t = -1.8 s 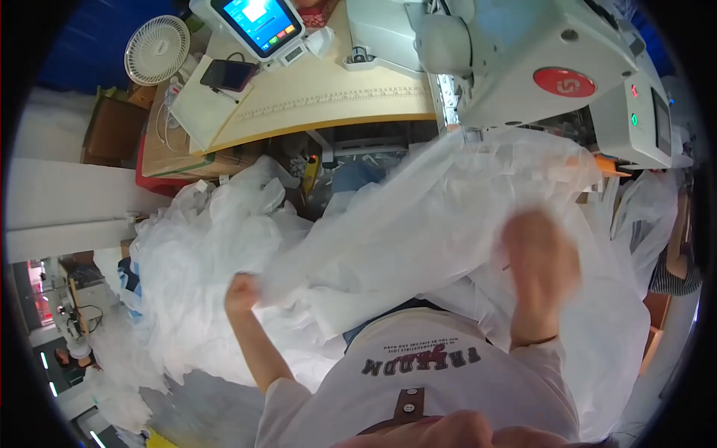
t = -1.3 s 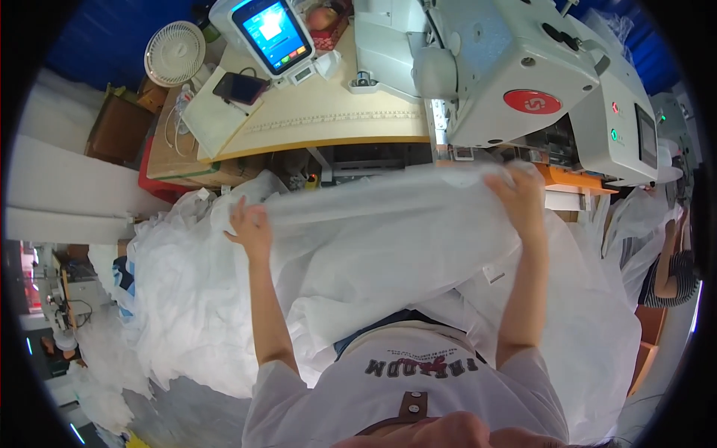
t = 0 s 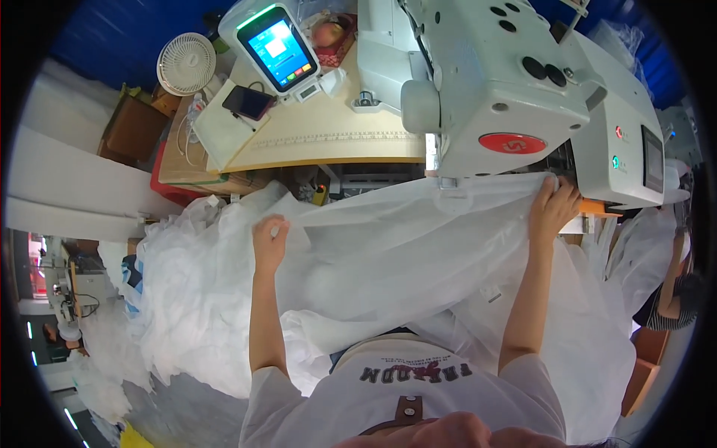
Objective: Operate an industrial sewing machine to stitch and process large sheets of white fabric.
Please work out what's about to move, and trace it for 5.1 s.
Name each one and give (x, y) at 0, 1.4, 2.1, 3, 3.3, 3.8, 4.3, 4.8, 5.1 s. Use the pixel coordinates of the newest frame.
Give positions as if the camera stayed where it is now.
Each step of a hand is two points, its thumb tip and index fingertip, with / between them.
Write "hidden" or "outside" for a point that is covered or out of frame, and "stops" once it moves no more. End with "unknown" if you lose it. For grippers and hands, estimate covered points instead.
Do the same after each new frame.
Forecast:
white sheer fabric sheet: (403, 252) (381, 259) (417, 275) (436, 272) (441, 269) (421, 259) (433, 256) (578, 329) (578, 329)
white sheer fabric sheet: hidden hidden hidden (243, 295) (222, 298) (255, 347) (215, 301) (139, 365) (348, 305)
left hand: (285, 225)/(280, 226) (286, 208)/(277, 212) (320, 306)/(316, 306) (288, 285)/(275, 264) (183, 296)/(185, 287) (211, 385)/(196, 395) (176, 230)/(177, 228) (78, 300)/(85, 298) (317, 242)/(313, 234)
right hand: (550, 181)/(562, 179) (512, 191)/(519, 190) (571, 186)/(569, 184) (571, 283)/(588, 275) (575, 293)/(590, 273) (500, 244)/(492, 228) (499, 280)/(501, 262) (213, 294)/(208, 275) (485, 228)/(487, 211)

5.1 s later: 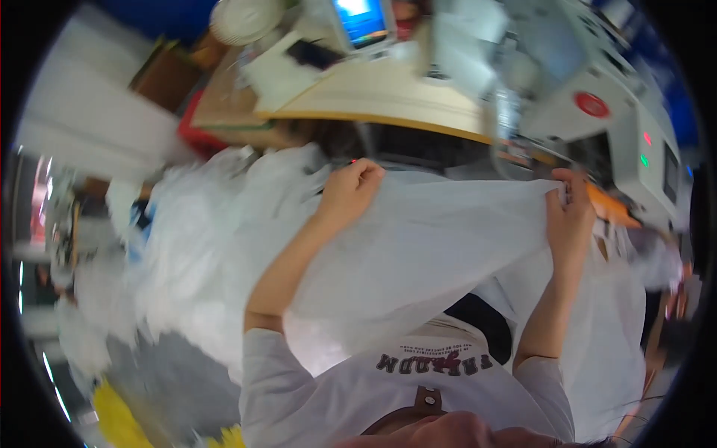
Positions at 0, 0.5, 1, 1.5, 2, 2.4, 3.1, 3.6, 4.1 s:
white sheer fabric sheet: (420, 246) (488, 236) (442, 204) (437, 213) (407, 209) (438, 227) (469, 200) (420, 214) (411, 225)
left hand: (389, 183)/(386, 175) (419, 173)/(423, 164) (337, 138)/(341, 138) (282, 213)/(282, 213) (241, 187)/(239, 185) (299, 160)/(301, 165) (334, 160)/(328, 159) (263, 204)/(261, 206) (282, 175)/(275, 177)
right hand: (551, 192)/(554, 177) (581, 207)/(582, 203) (538, 168)/(539, 176) (544, 180)/(541, 191) (522, 166)/(537, 171) (591, 207)/(583, 206) (591, 178)/(596, 177) (554, 168)/(560, 161) (542, 180)/(549, 180)

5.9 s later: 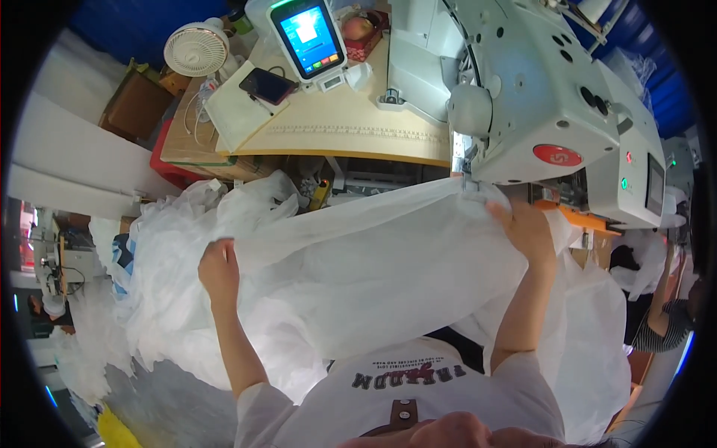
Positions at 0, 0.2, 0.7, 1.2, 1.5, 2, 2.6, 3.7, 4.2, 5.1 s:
white sheer fabric sheet: (387, 263) (382, 260) (406, 263) (424, 259) (415, 256) (422, 268) (466, 279) (584, 362) stops
white sheer fabric sheet: hidden hidden hidden hidden (236, 270) (264, 269) (242, 253) (361, 292) (395, 270) (403, 255)
left hand: (230, 243)/(229, 243) (262, 211)/(264, 210) (278, 205)/(273, 207) (334, 189)/(329, 189) (282, 226)/(276, 226) (296, 293)/(297, 284) (252, 251)/(241, 236) (353, 248)/(353, 240) (300, 215)/(304, 210) (266, 264)/(264, 259)
right hand: (497, 205)/(512, 192) (490, 202)/(502, 192) (532, 208)/(534, 210) (564, 209)/(568, 211) (570, 198)/(575, 191) (516, 254)/(521, 241) (601, 334)/(614, 325) (445, 256)/(442, 240) (499, 235)/(494, 232) (502, 199)/(512, 201)

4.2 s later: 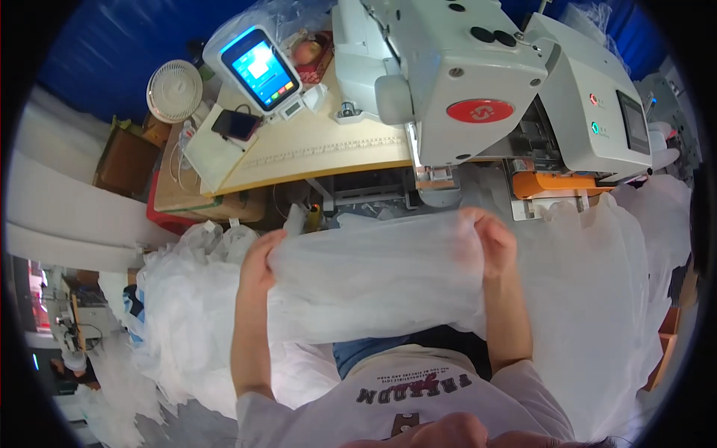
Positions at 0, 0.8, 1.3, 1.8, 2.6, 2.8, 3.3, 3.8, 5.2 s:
white sheer fabric sheet: (375, 274) (384, 257) (389, 267) (429, 273) (415, 250) (420, 250) (412, 258) (403, 271) (422, 256)
left hand: (281, 238)/(284, 233) (261, 290)/(259, 286) (223, 280)/(227, 282) (246, 256)/(258, 249) (261, 232)/(256, 223) (264, 268)/(255, 276) (228, 249)/(228, 262) (235, 235)/(233, 232) (236, 251)/(240, 252)
right hand: (472, 219)/(466, 217) (473, 183)/(486, 183) (428, 183)/(459, 176) (548, 234)/(540, 227) (534, 166)/(542, 167) (502, 187)/(501, 182) (451, 197)/(469, 194) (522, 225)/(525, 228) (469, 181)/(478, 172)

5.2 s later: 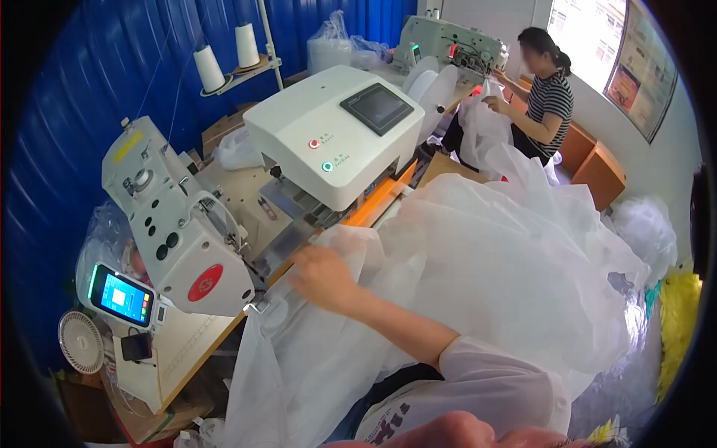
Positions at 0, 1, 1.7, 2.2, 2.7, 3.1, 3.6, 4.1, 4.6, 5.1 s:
white sheer fabric sheet: (314, 353) (278, 371) (344, 350) (333, 357) (392, 322) (363, 306) (466, 274) stops
white sheer fabric sheet: hidden hidden hidden outside outside outside outside outside (337, 379) (315, 375)
left hand: (212, 439)/(215, 439) (215, 429)/(212, 429) (336, 424)/(336, 412) outside outside (265, 445)/(258, 438) outside outside (298, 412)/(271, 396) (274, 385)/(267, 383)
right hand: (288, 284)/(290, 271) (314, 264)/(315, 253) (376, 202)/(370, 190) (374, 276)/(369, 267) (525, 205)/(520, 191) (485, 253)/(480, 247) (295, 407)/(270, 394) (162, 399)/(170, 416) (359, 282)/(358, 272) (337, 314)/(331, 304)

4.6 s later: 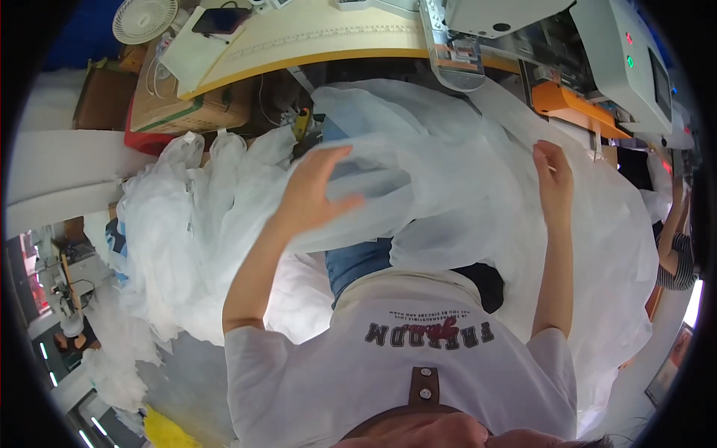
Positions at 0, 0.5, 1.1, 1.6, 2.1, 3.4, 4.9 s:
white sheer fabric sheet: (414, 196) (400, 172) (393, 176) (474, 211) (385, 172) (362, 142) (362, 157)
left hand: (355, 191)/(351, 150) (343, 144)/(337, 136) (334, 145)/(340, 133) (389, 188)/(393, 183) (242, 148)/(250, 141) (179, 162)/(174, 154) (222, 206)/(221, 209)
right hand: (537, 152)/(539, 144) (491, 149)/(496, 135) (455, 136)/(451, 136) (606, 198)/(605, 185) (500, 121)/(496, 122) (492, 89)/(513, 81) (564, 88)/(576, 83)

